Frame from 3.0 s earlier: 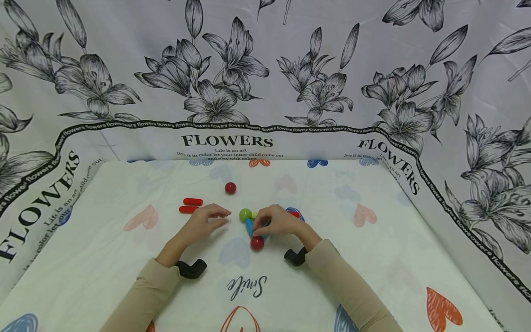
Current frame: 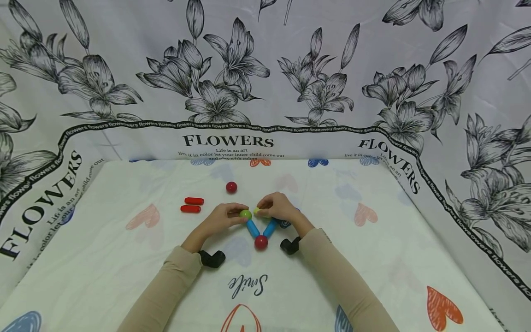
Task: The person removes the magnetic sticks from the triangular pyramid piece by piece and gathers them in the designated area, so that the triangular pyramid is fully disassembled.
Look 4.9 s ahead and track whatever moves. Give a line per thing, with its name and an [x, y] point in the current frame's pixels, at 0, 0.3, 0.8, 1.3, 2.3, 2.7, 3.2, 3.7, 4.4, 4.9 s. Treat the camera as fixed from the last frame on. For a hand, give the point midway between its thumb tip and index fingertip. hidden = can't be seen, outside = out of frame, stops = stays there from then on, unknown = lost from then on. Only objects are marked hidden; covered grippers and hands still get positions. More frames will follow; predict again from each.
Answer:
green magnetic ball: [246, 215] [245, 215] [246, 215] [245, 215] [244, 215] [240, 213] [231, 204] [224, 194] [219, 188] [218, 186]
left hand: [242, 214] [241, 215] [240, 215] [240, 216] [238, 215] [234, 211] [225, 204] [218, 194] [211, 186] [211, 183]
right hand: [251, 212] [253, 209] [249, 213] [244, 221] [242, 224] stops

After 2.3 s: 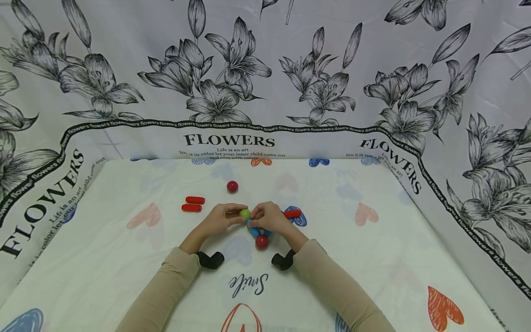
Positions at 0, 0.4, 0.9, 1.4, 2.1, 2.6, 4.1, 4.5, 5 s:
green magnetic ball: [245, 214] [241, 212] [232, 204] [225, 194] [220, 188] stops
left hand: [239, 214] [235, 210] [226, 203] [219, 193] [213, 186] [212, 183] [216, 187] [225, 194] [241, 206]
right hand: [243, 224] [241, 225] [241, 226] [242, 226] [242, 226] [242, 226] [242, 225] [249, 216] [262, 208]

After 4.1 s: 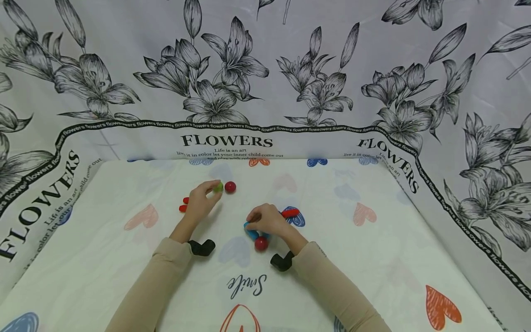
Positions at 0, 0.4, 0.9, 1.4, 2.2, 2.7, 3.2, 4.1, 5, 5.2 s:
blue magnetic stick: [251, 232] [250, 231] [250, 231] [250, 231] [249, 232] [248, 232] [245, 235] [214, 224] [191, 218] [188, 218]
left hand: [214, 188] [223, 195] [239, 206] [246, 214] [249, 238] [248, 239] [243, 240] [211, 228] [188, 221] [185, 221]
right hand: [240, 226] [247, 217] [259, 209] [261, 213] [253, 243] [252, 244] [253, 244] [250, 242] [263, 228] [262, 231]

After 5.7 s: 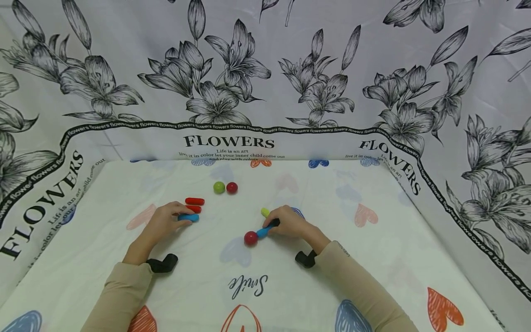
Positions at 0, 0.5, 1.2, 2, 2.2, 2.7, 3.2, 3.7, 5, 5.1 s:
red magnetic ball: [251, 238] [248, 238] [247, 237] [248, 238] [248, 238] [247, 236] [246, 236] [246, 236] [236, 226] [234, 224]
left hand: [185, 220] [184, 218] [200, 220] [234, 233] [240, 236] [244, 239] [244, 239] [244, 239] [232, 228] [230, 226]

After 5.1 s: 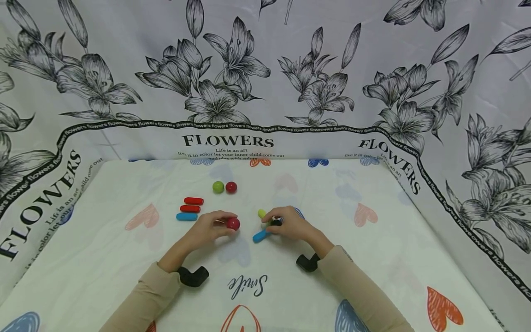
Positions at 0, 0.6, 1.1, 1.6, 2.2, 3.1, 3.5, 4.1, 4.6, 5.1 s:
red magnetic ball: [233, 224] [217, 210] [210, 200] [205, 194] [203, 188] stops
yellow-green magnetic stick: [263, 215] [265, 217] [259, 220] [255, 223] [254, 223] [255, 223] [254, 224] [247, 228] stops
dark blue magnetic ball with blue and red sticks: [275, 222] [275, 225] [271, 227] [269, 229] [269, 229] [269, 230] [269, 229] [262, 233] stops
left hand: [229, 226] [213, 211] [204, 201] [200, 194] [197, 185] [199, 185] [199, 185] [194, 186] [201, 196] [213, 206]
right hand: [258, 228] [270, 227] [265, 230] [262, 232] [262, 232] [262, 232] [262, 233] [255, 236] stops

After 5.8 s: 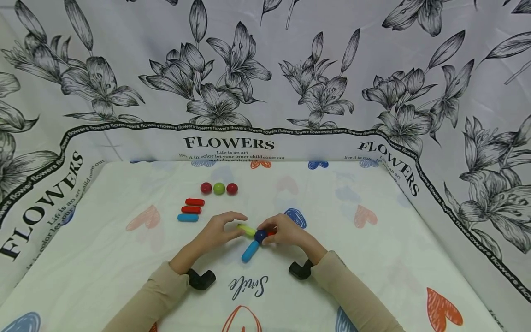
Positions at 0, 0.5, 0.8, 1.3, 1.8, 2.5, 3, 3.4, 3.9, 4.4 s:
yellow-green magnetic stick: [246, 231] [246, 230] [246, 231] [245, 231] [245, 231] [228, 228] [209, 225] [198, 226] [189, 224] [186, 224]
left hand: [240, 227] [244, 233] [243, 234] [242, 233] [241, 232] [224, 230] [207, 228] [195, 230] [185, 228] [181, 227]

